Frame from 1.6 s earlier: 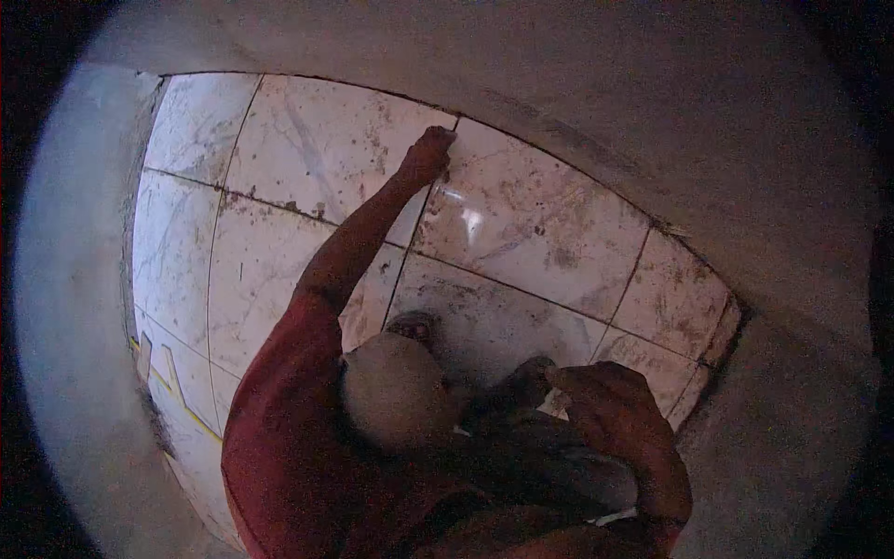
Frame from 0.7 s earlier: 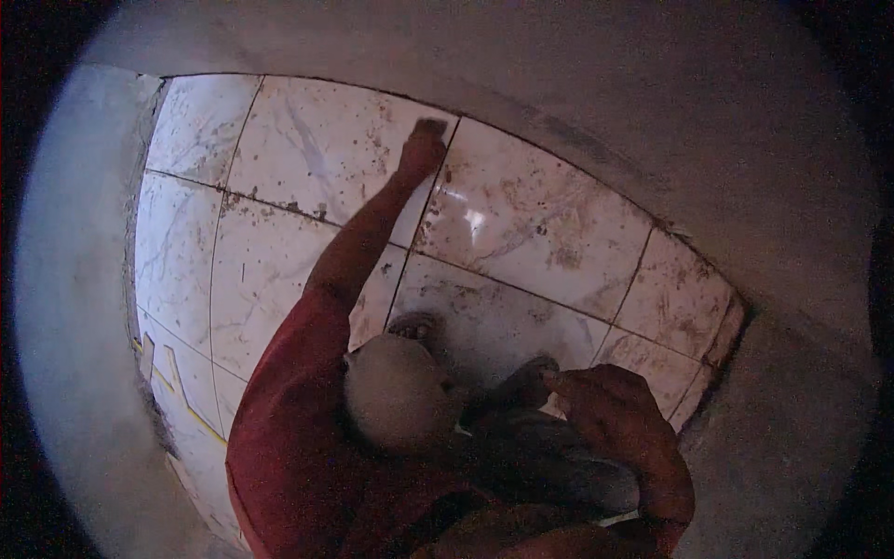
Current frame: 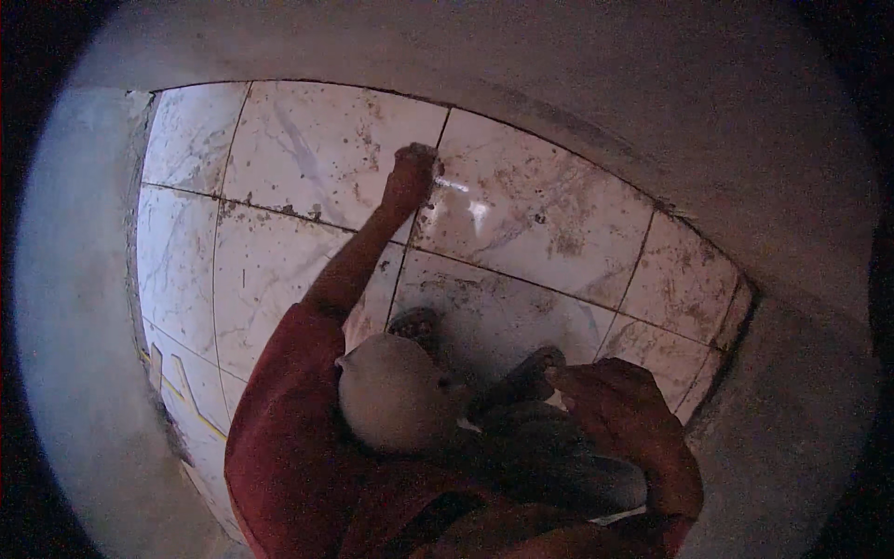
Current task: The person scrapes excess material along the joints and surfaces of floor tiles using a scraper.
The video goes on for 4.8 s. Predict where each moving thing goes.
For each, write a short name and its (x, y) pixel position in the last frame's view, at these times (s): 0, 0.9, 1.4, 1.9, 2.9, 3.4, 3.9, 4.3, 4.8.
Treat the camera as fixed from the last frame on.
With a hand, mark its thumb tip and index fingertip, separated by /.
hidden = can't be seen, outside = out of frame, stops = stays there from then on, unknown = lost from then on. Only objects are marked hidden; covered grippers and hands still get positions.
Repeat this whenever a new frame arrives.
small flat metal scraper: (423, 152) (425, 155) (418, 156) (406, 218) (429, 131) (398, 250) (442, 152) (432, 194) (471, 153)
left hand: (435, 169)/(436, 149) (429, 180)/(426, 163) (419, 189)/(422, 171) (407, 236)/(414, 213) (433, 144)/(423, 124) (399, 261)/(393, 250) (446, 168)/(436, 141) (434, 204)/(429, 188) (474, 159)/(480, 142)
right hand: (572, 400)/(554, 364) (574, 417)/(553, 384) (559, 423)/(535, 400) (560, 434)/(541, 398) (585, 421)/(566, 388) (574, 422)/(554, 390) (569, 432)/(552, 396) (546, 424)/(535, 384) (585, 419)/(576, 389)

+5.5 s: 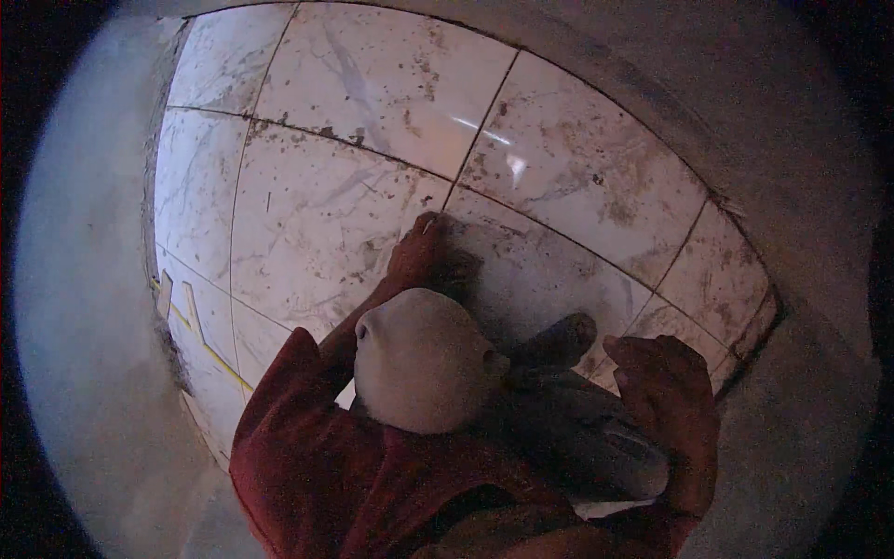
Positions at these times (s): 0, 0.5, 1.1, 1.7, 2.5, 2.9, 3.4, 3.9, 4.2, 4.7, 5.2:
small flat metal scraper: (437, 221) (419, 184) (428, 184) (394, 160) (443, 107) (439, 116) (437, 121) (437, 118) (439, 134) (362, 170) (412, 175)
left hand: (439, 239)/(437, 215) (419, 202)/(429, 181) (428, 203)/(435, 182) (390, 176)/(392, 155) (445, 141)/(439, 143) (442, 155)/(440, 152) (440, 157)/(436, 158) (442, 166)/(432, 161) (444, 168)/(438, 166) (371, 178)/(365, 155) (412, 189)/(420, 166)
right hand: (625, 377)/(616, 344) (621, 387)/(613, 362) (624, 404)/(618, 372) (613, 379)/(608, 348) (624, 396)/(610, 373) (609, 403)/(602, 376) (621, 416)/(620, 386) (620, 401)/(617, 369) (615, 401)/(614, 365) (629, 395)/(625, 361) (623, 381)/(610, 348)

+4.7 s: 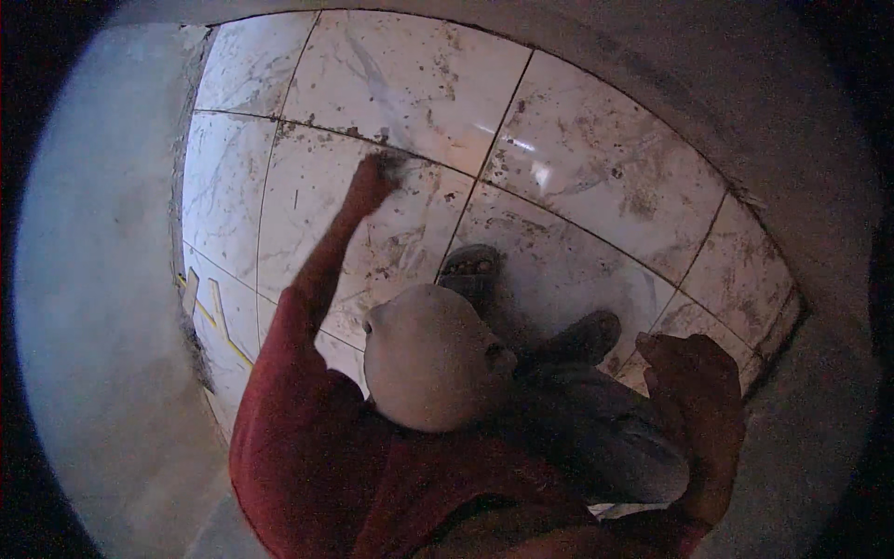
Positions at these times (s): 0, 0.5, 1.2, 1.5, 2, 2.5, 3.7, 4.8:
small flat metal scraper: (391, 165) (440, 170) (426, 185) (415, 184) (397, 163) (376, 147) (346, 145) (313, 134)
left hand: (400, 173)/(395, 151) (441, 185)/(448, 162) (428, 200)/(430, 182) (416, 193)/(418, 176) (399, 176)/(403, 159) (380, 161)/(383, 144) (350, 155)/(355, 140) (312, 151)/(313, 138)
right hand: (653, 379)/(648, 340) (647, 363)/(633, 324) (653, 361)/(641, 325) (649, 369)/(635, 333) unknown

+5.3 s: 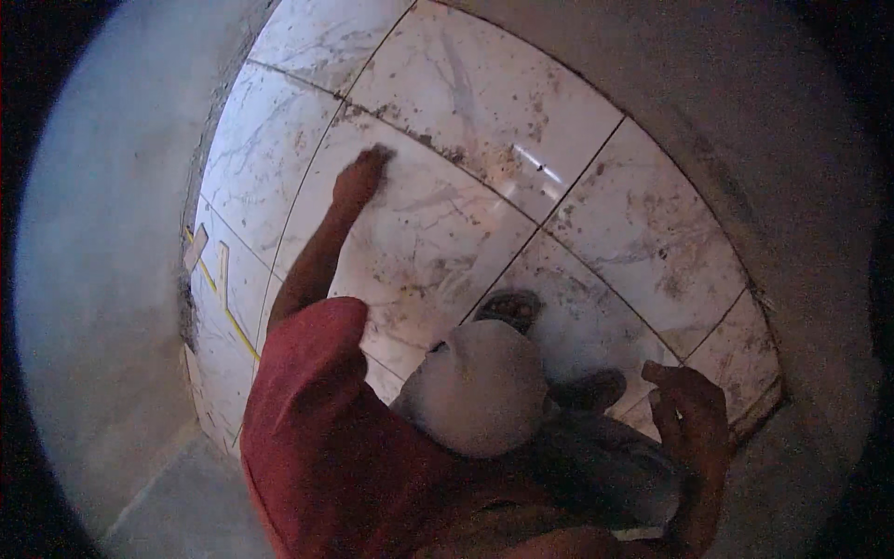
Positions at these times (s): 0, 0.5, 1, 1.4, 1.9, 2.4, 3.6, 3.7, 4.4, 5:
small flat metal scraper: (381, 155) (399, 142) (352, 161) (350, 169) (359, 126) (371, 148) (323, 169) (320, 158) (318, 161) (343, 106)
left hand: (377, 165)/(386, 152) (391, 154)/(401, 141) (350, 168)/(353, 159) (346, 166)/(352, 156) (352, 142)/(364, 130) (364, 155)/(376, 141) (328, 157)/(332, 145) (331, 152)/(337, 140) (319, 162)/(323, 151) (331, 123)/(340, 111)
right hand: (660, 392)/(650, 373) (656, 396)/(649, 379) (661, 389)/(654, 370) (661, 384)/(659, 364) (652, 387)/(648, 369) (654, 381)/(651, 358) (655, 378)/(649, 360) (653, 377)/(646, 360) (651, 369)/(645, 352) (646, 369)/(642, 352)

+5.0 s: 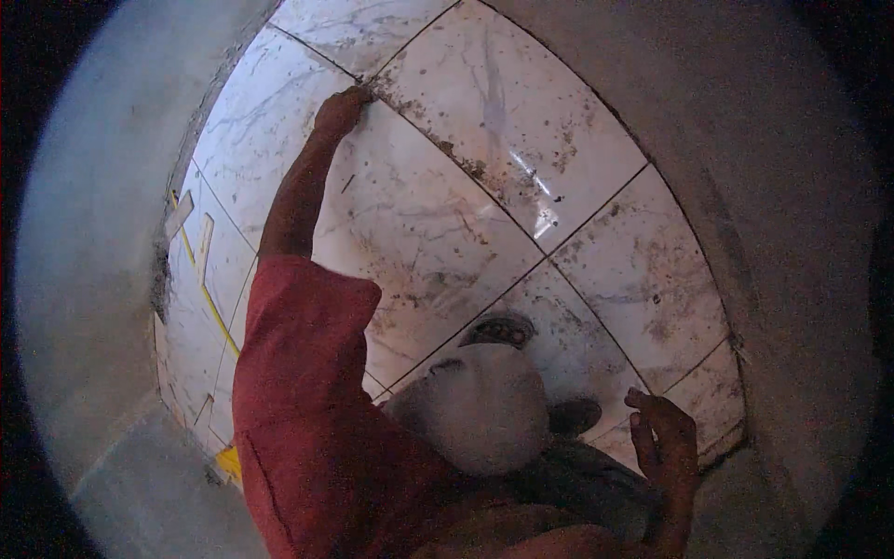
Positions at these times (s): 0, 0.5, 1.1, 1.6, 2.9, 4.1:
small flat metal scraper: (363, 95) (361, 120) (380, 127) (390, 131) (485, 188) (506, 130)
left hand: (347, 111)/(359, 100) (356, 122)/(370, 112) (363, 130)/(381, 119) (381, 142)/(394, 128) (487, 194)/(482, 188) (538, 111)/(522, 86)
right hand: (638, 417)/(636, 401) (643, 410)/(638, 396) (642, 418)/(639, 404) (643, 438)/(641, 417) (659, 463)/(661, 444) (661, 464)/(660, 445)

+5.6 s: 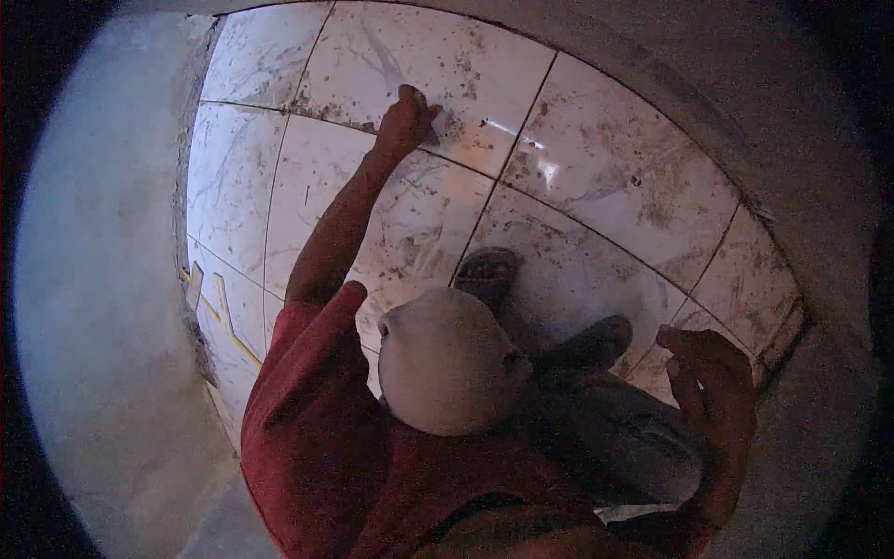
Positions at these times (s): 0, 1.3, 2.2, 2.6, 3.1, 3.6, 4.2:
small flat metal scraper: (426, 129) (498, 161) (391, 115) (408, 117) (405, 109) (393, 124) (472, 148)
left hand: (443, 114)/(420, 98) (491, 143)/(468, 126) (405, 95)/(381, 81) (418, 95)/(397, 81) (419, 81)/(397, 70) (399, 97)/(377, 86) (476, 142)/(462, 124)
right hand: (673, 356)/(668, 332) (666, 355)/(661, 332) (672, 344)/(668, 320) (669, 343)/(664, 321) (669, 339)/(662, 319) (673, 331)/(666, 310) (533, 167)/(515, 116)

